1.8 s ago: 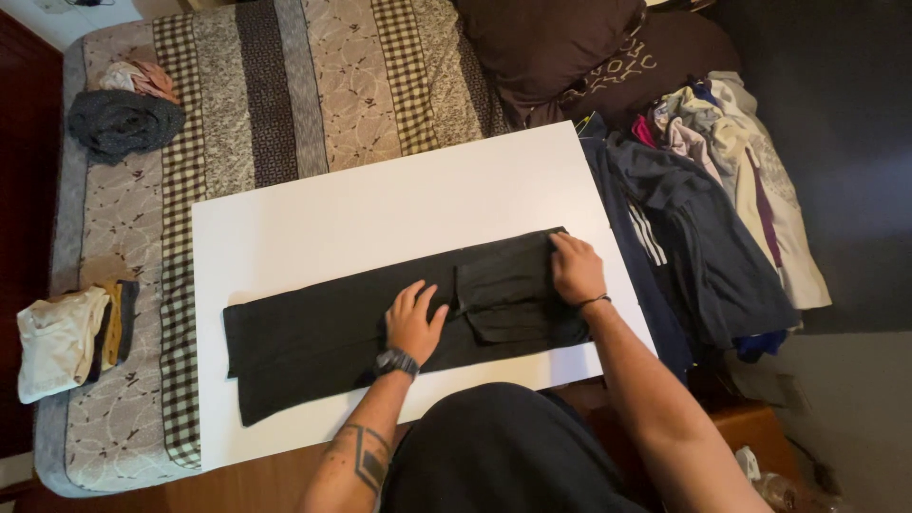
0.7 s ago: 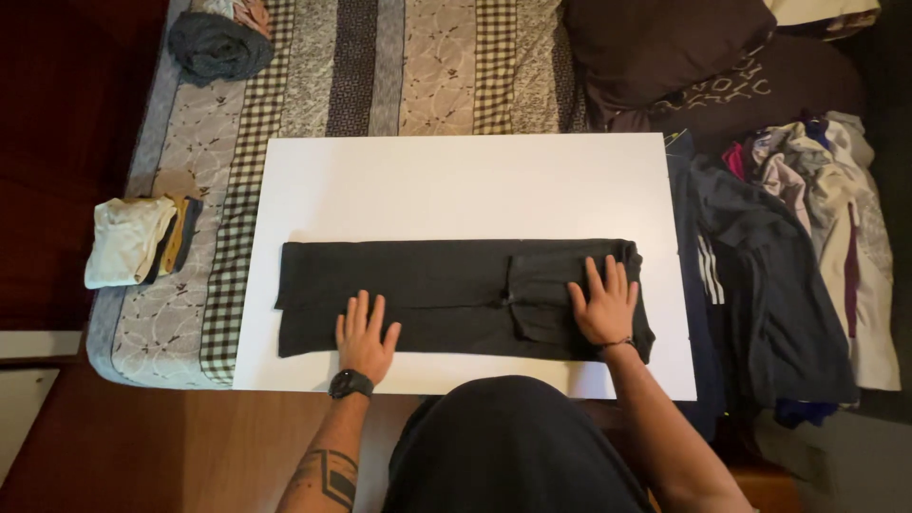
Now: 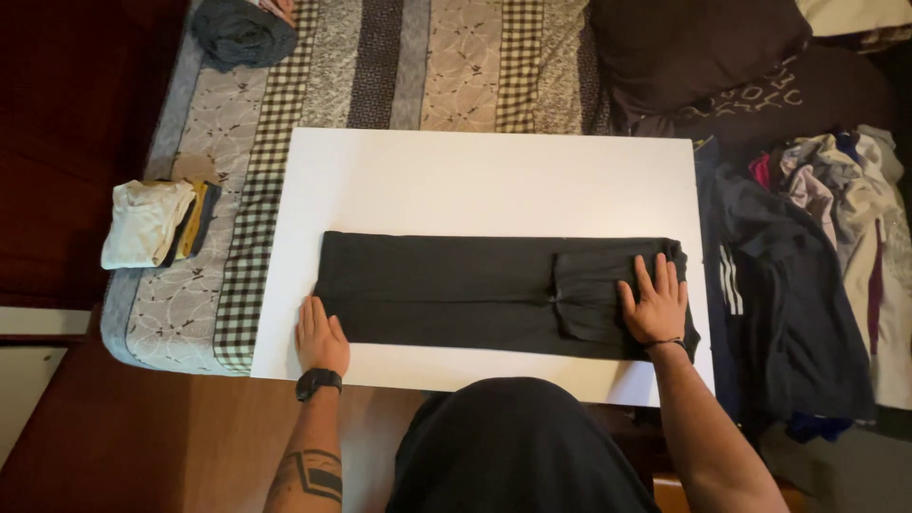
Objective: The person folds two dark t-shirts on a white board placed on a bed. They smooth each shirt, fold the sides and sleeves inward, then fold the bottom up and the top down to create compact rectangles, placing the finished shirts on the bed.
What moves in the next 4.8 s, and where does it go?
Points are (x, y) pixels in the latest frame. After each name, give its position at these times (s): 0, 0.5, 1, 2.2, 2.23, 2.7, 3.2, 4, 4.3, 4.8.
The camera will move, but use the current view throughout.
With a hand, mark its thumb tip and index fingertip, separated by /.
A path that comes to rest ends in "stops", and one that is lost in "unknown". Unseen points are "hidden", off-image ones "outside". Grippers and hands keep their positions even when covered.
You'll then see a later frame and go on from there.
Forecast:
black printed t-shirt: (502, 295) (509, 296) (504, 296) (546, 289) (548, 289) (546, 294) (546, 295) (549, 294) (551, 291) (547, 301)
left hand: (332, 319)/(316, 297) (353, 282)/(323, 280) (351, 276)/(341, 273) (492, 339)/(484, 319) (485, 337)/(477, 320) (498, 327)/(485, 322) (500, 356)/(491, 340) (438, 342)/(437, 329) (436, 338)/(440, 335) (428, 354)/(429, 356)
right hand: (621, 285)/(639, 258) (597, 298)/(614, 267) (532, 301)/(536, 277) (437, 281)/(441, 255) (437, 282)/(439, 253) (501, 285)/(502, 258) (522, 286)/(527, 258) (490, 293)/(488, 279) (435, 248)/(445, 236) (437, 230)/(436, 230)

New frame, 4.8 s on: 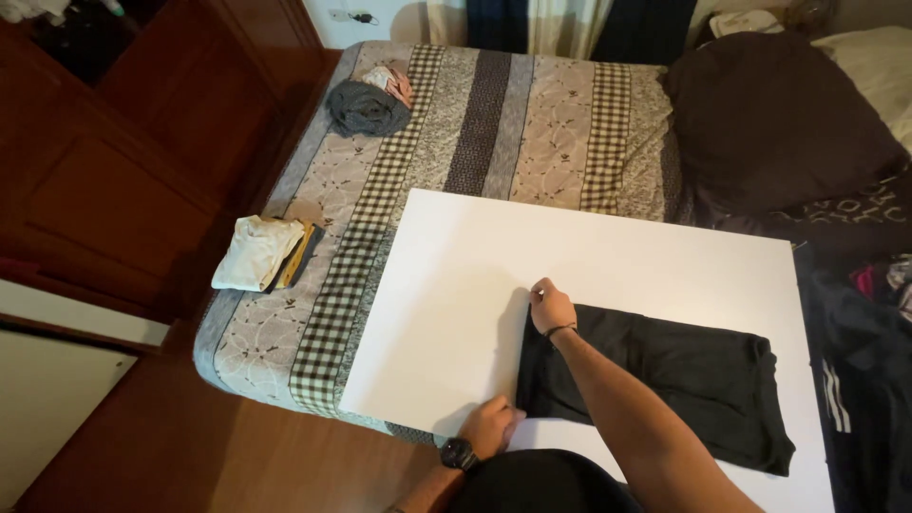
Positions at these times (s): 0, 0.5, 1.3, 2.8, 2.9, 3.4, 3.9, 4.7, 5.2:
black printed t-shirt: (648, 382) (645, 378) (589, 371) (606, 381) stops
left hand: (517, 417)/(517, 419) (534, 394)/(515, 370) (512, 392)/(497, 349) (587, 365)/(589, 341) (585, 358)/(586, 337) (589, 359)/(588, 336) (645, 383)/(643, 352) (615, 389)/(612, 353) (580, 371)/(558, 354)
right hand: (537, 295)/(535, 295) (511, 346)/(532, 337) (510, 339)/(503, 308) (612, 432)/(614, 414) (582, 446)/(586, 425) (562, 446)/(561, 440) (667, 446)/(677, 463) (629, 389)/(641, 356) (624, 385)/(626, 369)

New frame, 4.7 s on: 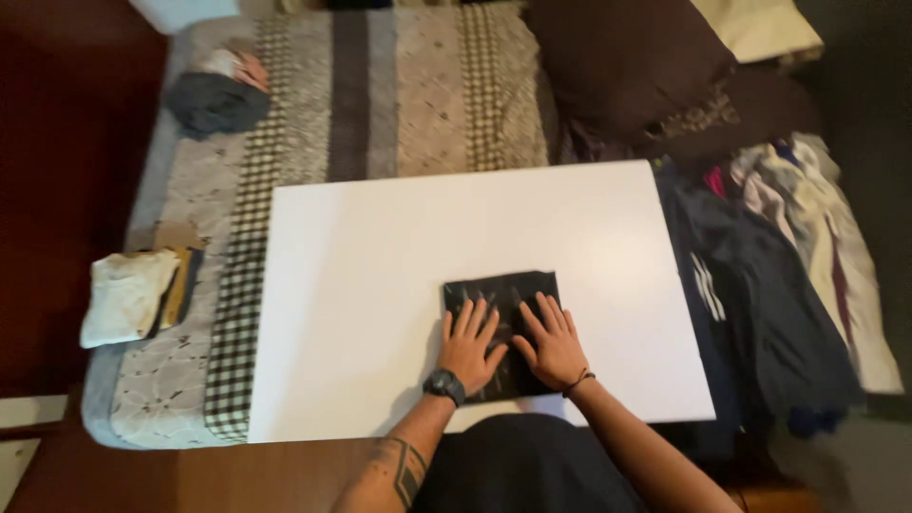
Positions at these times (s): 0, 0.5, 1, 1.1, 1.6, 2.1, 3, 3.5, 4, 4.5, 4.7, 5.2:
black printed t-shirt: (504, 335) (507, 331) (499, 302) (498, 291) (488, 305) (492, 309) (284, 350) (191, 475) (104, 307) (134, 290) stops
left hand: (503, 344)/(497, 310) (471, 336)/(451, 324) (479, 338)/(491, 312) (471, 338)/(497, 325) (484, 387)/(485, 381) (468, 334)/(470, 328) (222, 396)/(213, 400) (142, 471)/(125, 496) (10, 376)/(7, 364) (229, 381)/(228, 392) (252, 391)/(267, 391) (234, 357)/(237, 353)
right hand: (517, 339)/(522, 305) (514, 337)/(513, 321) (513, 299)/(503, 315) (519, 277)/(500, 283) (517, 326)/(512, 329) (509, 351)/(506, 354) (444, 367)/(444, 368) (414, 358)/(412, 363) (438, 348)/(434, 355) (418, 346)/(416, 355) (418, 349)/(418, 355) (430, 355)/(426, 360)

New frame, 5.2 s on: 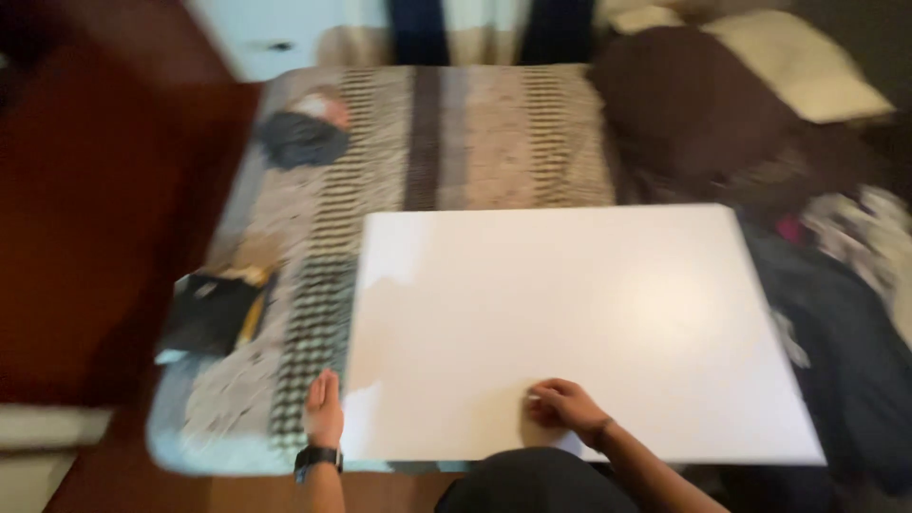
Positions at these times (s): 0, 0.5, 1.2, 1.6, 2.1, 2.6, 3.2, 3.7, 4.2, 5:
dark grey t-shirt: (848, 349) (848, 349) (848, 349) (868, 348) (871, 341) (900, 223) (665, 367) (593, 354) (695, 358) (579, 301)
left hand: (333, 378)/(332, 374) (481, 369)/(458, 347) (598, 381)/(578, 351) (603, 387)/(583, 358) (603, 389)/(584, 360) (636, 382)/(601, 343) (579, 403)/(588, 378) (489, 324)/(504, 302) (427, 321)/(443, 294) (523, 371)/(503, 345)
right hand: (538, 388)/(531, 393) (737, 365)/(728, 363) (764, 376)/(781, 366) (819, 384)/(820, 373) (827, 326)/(818, 344) (847, 274)/(848, 272) (684, 312)/(683, 318) (736, 267)/(740, 256) outside (703, 363)/(734, 343)

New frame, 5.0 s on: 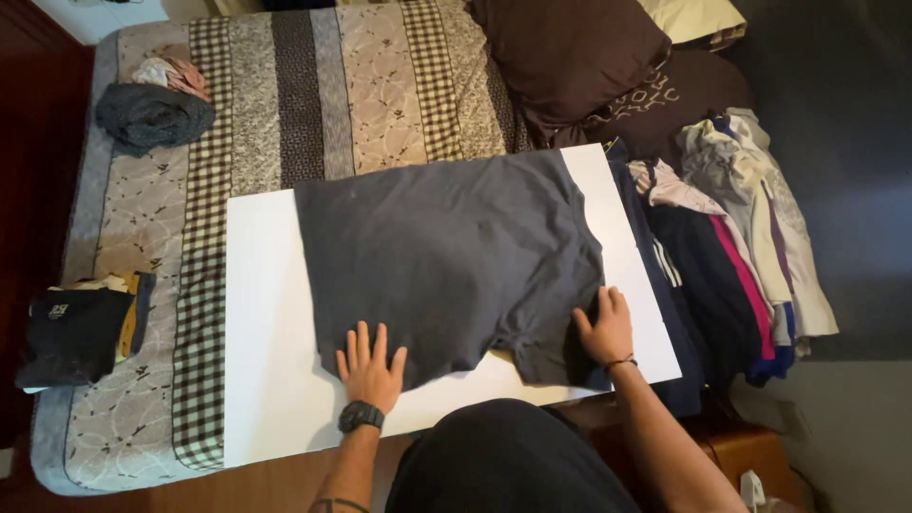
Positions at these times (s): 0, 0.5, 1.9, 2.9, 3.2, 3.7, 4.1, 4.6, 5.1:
dark grey t-shirt: (456, 268) (444, 262) (449, 263) (446, 272) (448, 276) (452, 280) (450, 262) (455, 255) (454, 245)
left hand: (403, 349)/(382, 326) (335, 334)/(297, 328) (301, 369)/(295, 374) (309, 418)/(300, 420) (321, 335)/(296, 327) (345, 225)/(322, 217) (346, 196)/(320, 187) (344, 181)/(320, 174) (355, 189)/(331, 175)
right hand: (576, 307)/(601, 284) (577, 297)/(605, 275) (601, 316)/(609, 317) (609, 342)/(624, 348) (610, 285)/(616, 291) (566, 192)/(578, 188) (568, 172)/(575, 172) (580, 157)/(590, 155) (536, 159)/(550, 142)

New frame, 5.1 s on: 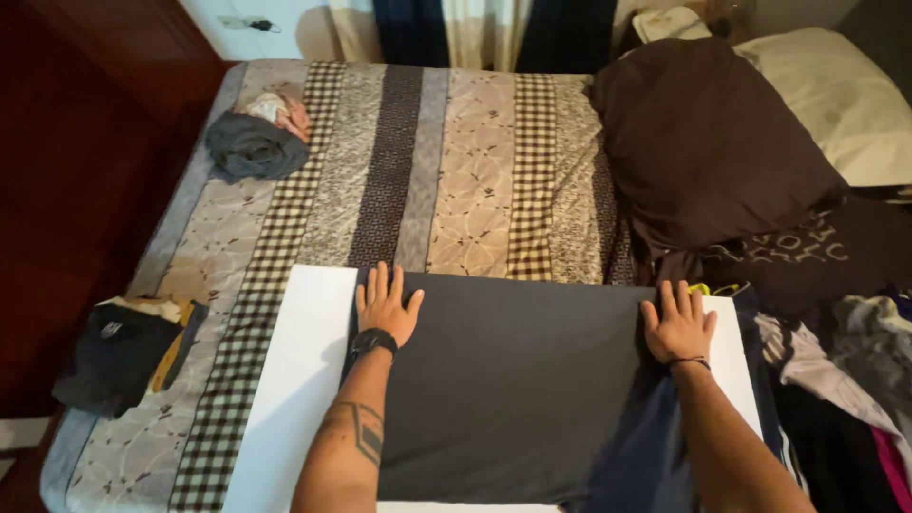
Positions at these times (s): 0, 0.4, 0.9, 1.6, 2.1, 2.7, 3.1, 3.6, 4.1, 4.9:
dark grey t-shirt: (520, 392) (516, 390) (519, 388) (521, 403) (513, 413) (510, 432) (506, 437) (511, 398) (508, 391) (513, 384)
left hand: (421, 294)/(398, 269) (430, 346)/(404, 316) (414, 419)/(386, 384) outside/(377, 487) outside outside outside (317, 452)/(315, 446) (318, 423)/(318, 421) (312, 420)/(298, 408)
right hand: (644, 304)/(664, 284) (630, 354)/(655, 326) (633, 419)/(659, 382) (654, 508)/(674, 466) outside outside outside (707, 473)/(702, 468) (688, 430)/(686, 427) (693, 430)/(702, 425)

